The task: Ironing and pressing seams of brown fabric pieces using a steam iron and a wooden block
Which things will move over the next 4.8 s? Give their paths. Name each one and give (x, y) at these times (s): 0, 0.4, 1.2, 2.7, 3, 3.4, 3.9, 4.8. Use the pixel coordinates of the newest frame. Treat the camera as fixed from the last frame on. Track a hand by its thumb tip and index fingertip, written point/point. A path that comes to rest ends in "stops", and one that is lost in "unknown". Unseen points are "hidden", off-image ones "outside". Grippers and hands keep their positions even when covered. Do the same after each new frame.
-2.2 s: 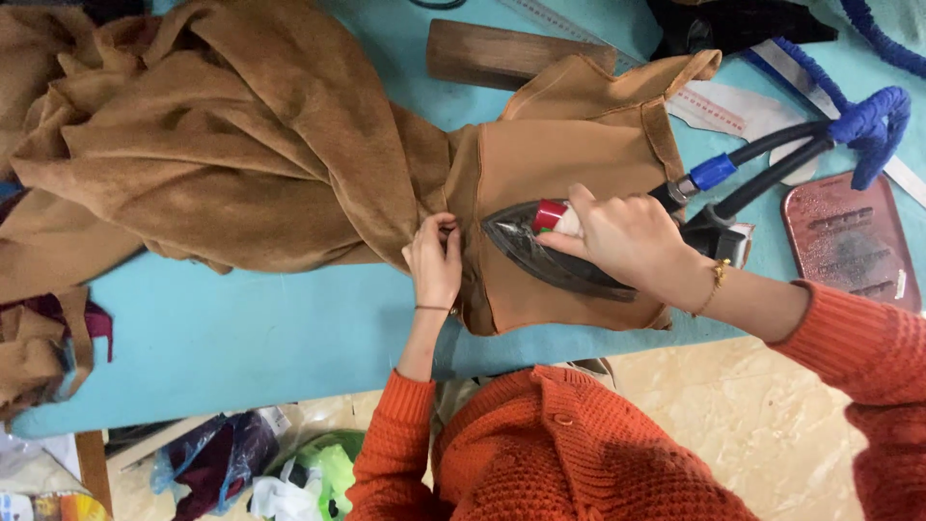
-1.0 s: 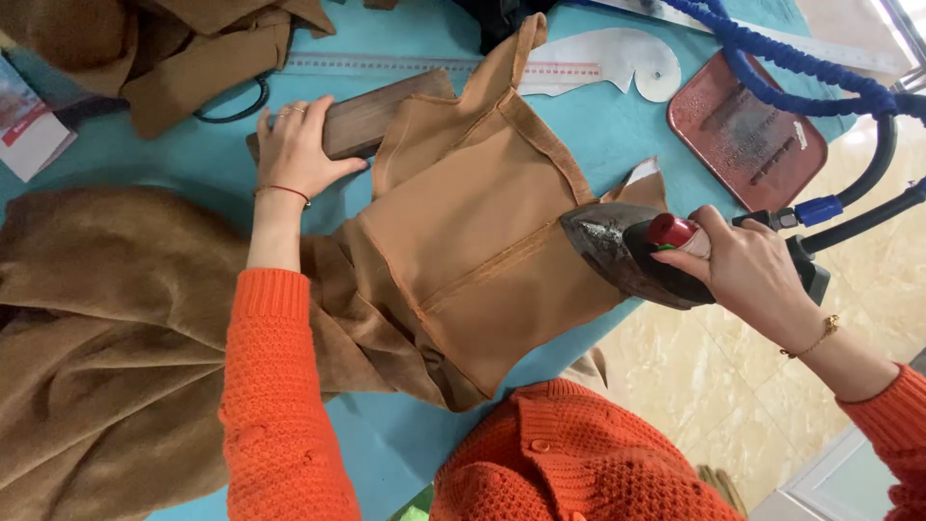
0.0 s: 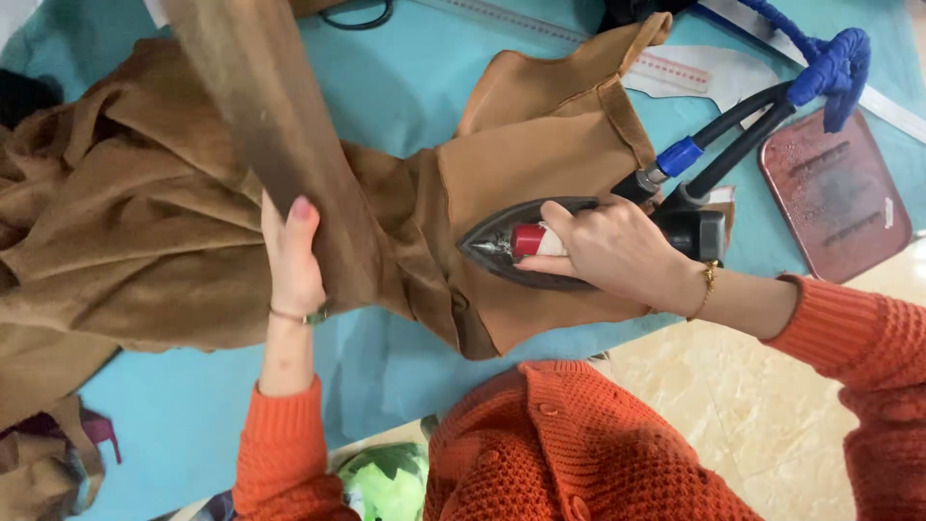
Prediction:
steam iron: (572, 243) (672, 262) (636, 249) (888, 201) (891, 183) (878, 189) stops
wooden block: (282, 137) (271, 285) (329, 376) (628, 219) (629, 224) (398, 331) (214, 440) (219, 437)
brown sewn garment: (420, 232) (420, 232) (420, 232) (420, 232) (420, 232) (420, 232) (420, 232) (448, 259)
left hand: (307, 190)/(278, 148) (308, 343)/(294, 299) (370, 424)/(348, 382) (630, 250)/(624, 184) (625, 254)/(621, 189) (434, 357)/(363, 346) (242, 422)/(182, 469) (492, 373)/(492, 368)
right hand: (522, 264)/(565, 231) (642, 265)/(687, 229) (600, 266)/(644, 223) (894, 168)/outside (904, 146)/outside (756, 172)/(765, 135) (656, 165)/(661, 130) (672, 293)/(657, 268)

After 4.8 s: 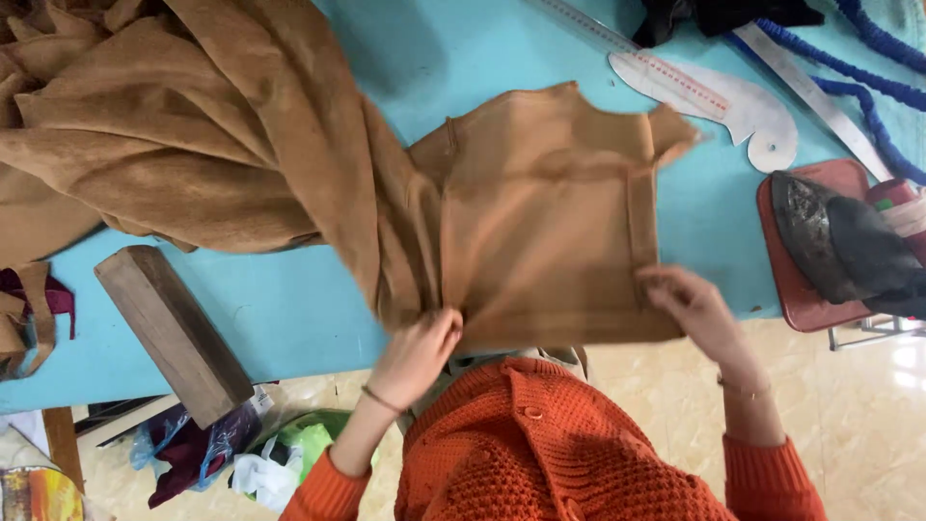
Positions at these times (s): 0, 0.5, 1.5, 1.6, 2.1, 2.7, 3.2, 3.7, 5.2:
steam iron: (846, 243) (846, 243) (846, 243) (846, 243) (846, 243) (764, 266) (667, 256) (555, 249) (708, 263)
brown sewn garment: (441, 224) (427, 226) (421, 225) (422, 225) (413, 221) (413, 221) (413, 221) (413, 221) (417, 201)
left hand: (456, 336)/(457, 332) (510, 286)/(512, 247) (642, 268)/(641, 225) (644, 273)/(641, 228) (648, 268)/(646, 223) (645, 270)/(638, 229) (530, 257)/(507, 228) (436, 253)/(428, 224) (427, 234)/(423, 238)
right hand: (646, 297)/(637, 270) (695, 230)/(696, 215) (678, 239)/(681, 216) (673, 244)/(671, 227) (883, 206)/outside (781, 242)/(807, 235) (649, 259)/(696, 228) (529, 252)/(574, 223) (721, 264)/(765, 237)

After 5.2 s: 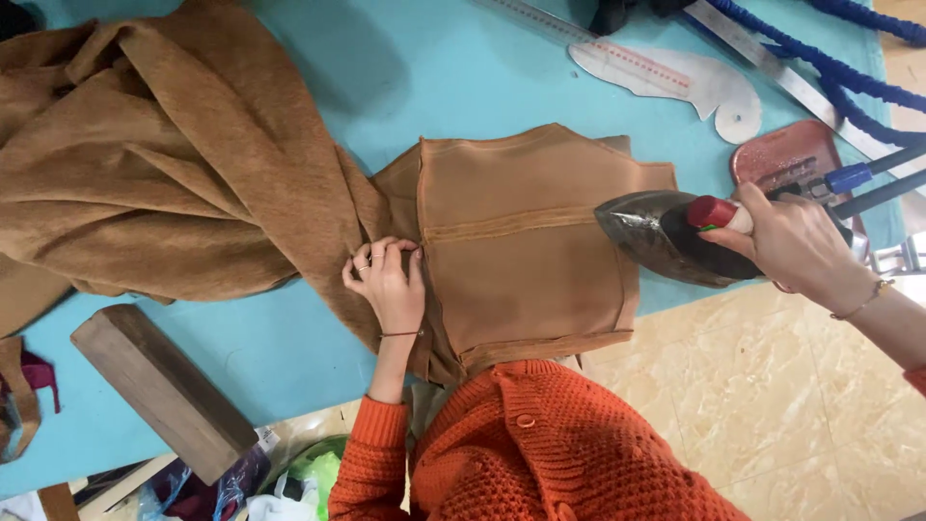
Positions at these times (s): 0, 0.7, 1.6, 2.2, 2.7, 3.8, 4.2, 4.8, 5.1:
steam iron: (694, 239) (507, 242) (651, 238) (546, 252) (748, 306) (808, 216) stops
wooden block: (162, 392) (162, 391) (175, 374) (304, 281) (560, 218) (202, 404) (182, 399) stops
brown sewn garment: (398, 217) (405, 238) (405, 238) (405, 238) (405, 238) (405, 238) (408, 249) (357, 293) (364, 296)
left hand: (413, 249)/(410, 254) (221, 367)/(149, 385) (200, 397)/(166, 375) (336, 311)/(279, 278) (568, 253)/(583, 189) (234, 394)/(167, 400) (247, 356)/(201, 356) (473, 309)/(446, 282) (404, 354)/(397, 324)
right hand: (708, 239)/(745, 205) (451, 250)/(496, 208) (629, 244)/(662, 189) (499, 284)/(514, 228) (727, 301)/(739, 264) (604, 145)/(600, 119) (453, 133)/(452, 127) (446, 305)/(428, 304) (381, 260)/(325, 245)

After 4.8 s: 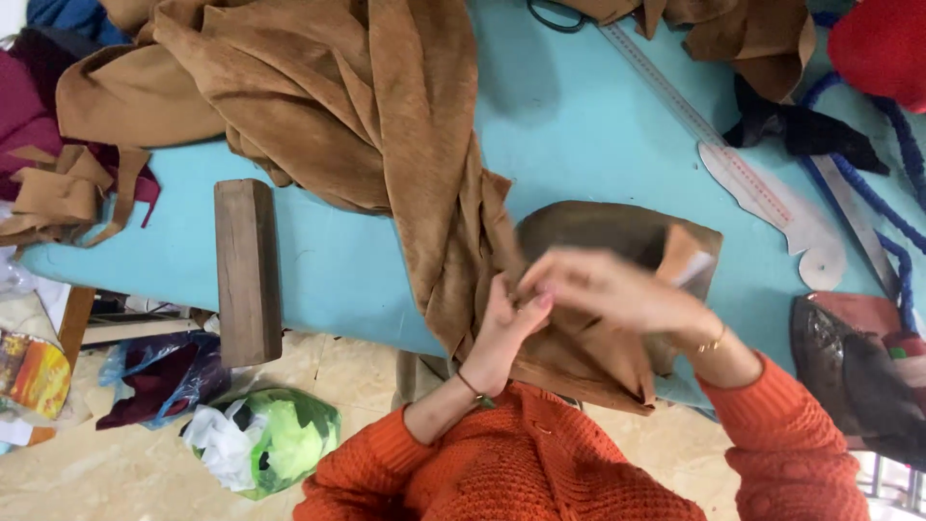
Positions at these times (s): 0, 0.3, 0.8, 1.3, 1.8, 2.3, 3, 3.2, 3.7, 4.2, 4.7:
brown sewn garment: (463, 239) (460, 248) (299, 220) (338, 105) (413, 151) (584, 224) (567, 213) (538, 200) (539, 205) (556, 225) (556, 225)
left hand: (549, 299)/(526, 272) (461, 315)/(462, 289) (221, 334)/(189, 334) (305, 253)/(300, 211) (491, 299)/(492, 284) (610, 325)/(615, 308) (385, 198)/(387, 201) (367, 226)/(364, 227) (377, 241)/(374, 241) (406, 279)/(386, 254) (621, 302)/(625, 258)
right hand: (544, 277)/(524, 271) (502, 220)/(466, 186) (390, 60)/(367, 68) unknown

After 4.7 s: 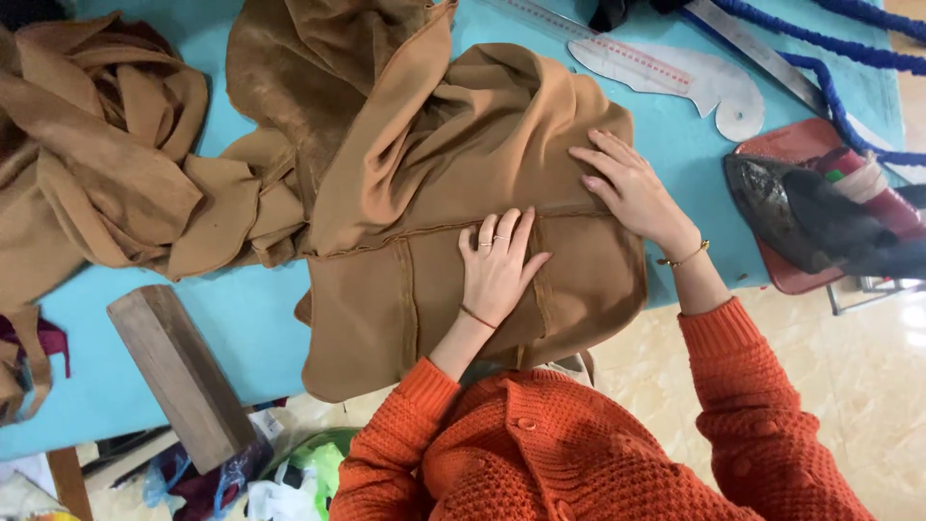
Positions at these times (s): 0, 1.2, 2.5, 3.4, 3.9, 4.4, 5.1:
steam iron: (810, 217) (810, 217) (774, 252) (674, 249) (603, 255) (512, 249) (654, 257)
left hand: (548, 253)/(531, 209) (580, 254)/(551, 221) (636, 264)/(623, 218) (561, 253)/(532, 223) (499, 256)/(475, 230) (402, 266)/(406, 243) (412, 238)/(417, 220)
right hand: (587, 179)/(574, 152) (578, 235)/(572, 215) (787, 238)/(793, 201) (659, 240)/(673, 209) (585, 247)/(592, 210) (477, 261)/(493, 223) (647, 252)/(675, 221)

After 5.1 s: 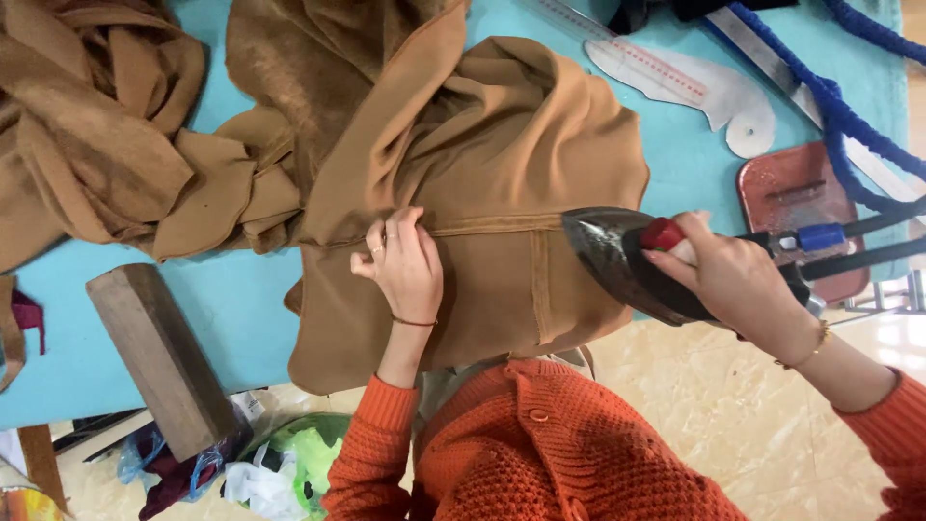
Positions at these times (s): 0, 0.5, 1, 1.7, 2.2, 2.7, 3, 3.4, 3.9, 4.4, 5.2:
steam iron: (658, 268) (706, 278) (725, 275) (604, 261) (545, 263) (677, 260) (745, 262) (831, 261) (865, 233) (852, 241) (852, 241)
wooden block: (162, 362) (162, 362) (162, 362) (162, 362) (163, 359) (142, 367) (510, 227) (575, 224) (525, 245) (160, 344) (169, 331)
brown sewn garment: (463, 195) (467, 190) (456, 184) (456, 184) (456, 184) (456, 184) (456, 184) (456, 184) (456, 184) (440, 197) (537, 177)
left hand: (414, 230)/(420, 212) (441, 184)/(433, 188) (507, 239)/(493, 214) (434, 265)/(426, 247) (195, 326)/(113, 344) (159, 349)/(78, 379) (501, 280)/(473, 216) (587, 257)/(626, 200) (543, 269)/(553, 208) (195, 313)/(115, 314) (592, 325)/(598, 319)
right hand: (652, 262)/(682, 232) (683, 275)/(715, 250) (709, 265)/(733, 248) (566, 252)/(583, 218) (515, 262)/(533, 218) (666, 257)/(696, 234) (733, 259)/(765, 241) (829, 238)/(855, 230) (848, 179)/(892, 132) (539, 162)/(549, 143) (772, 153)/(778, 166)

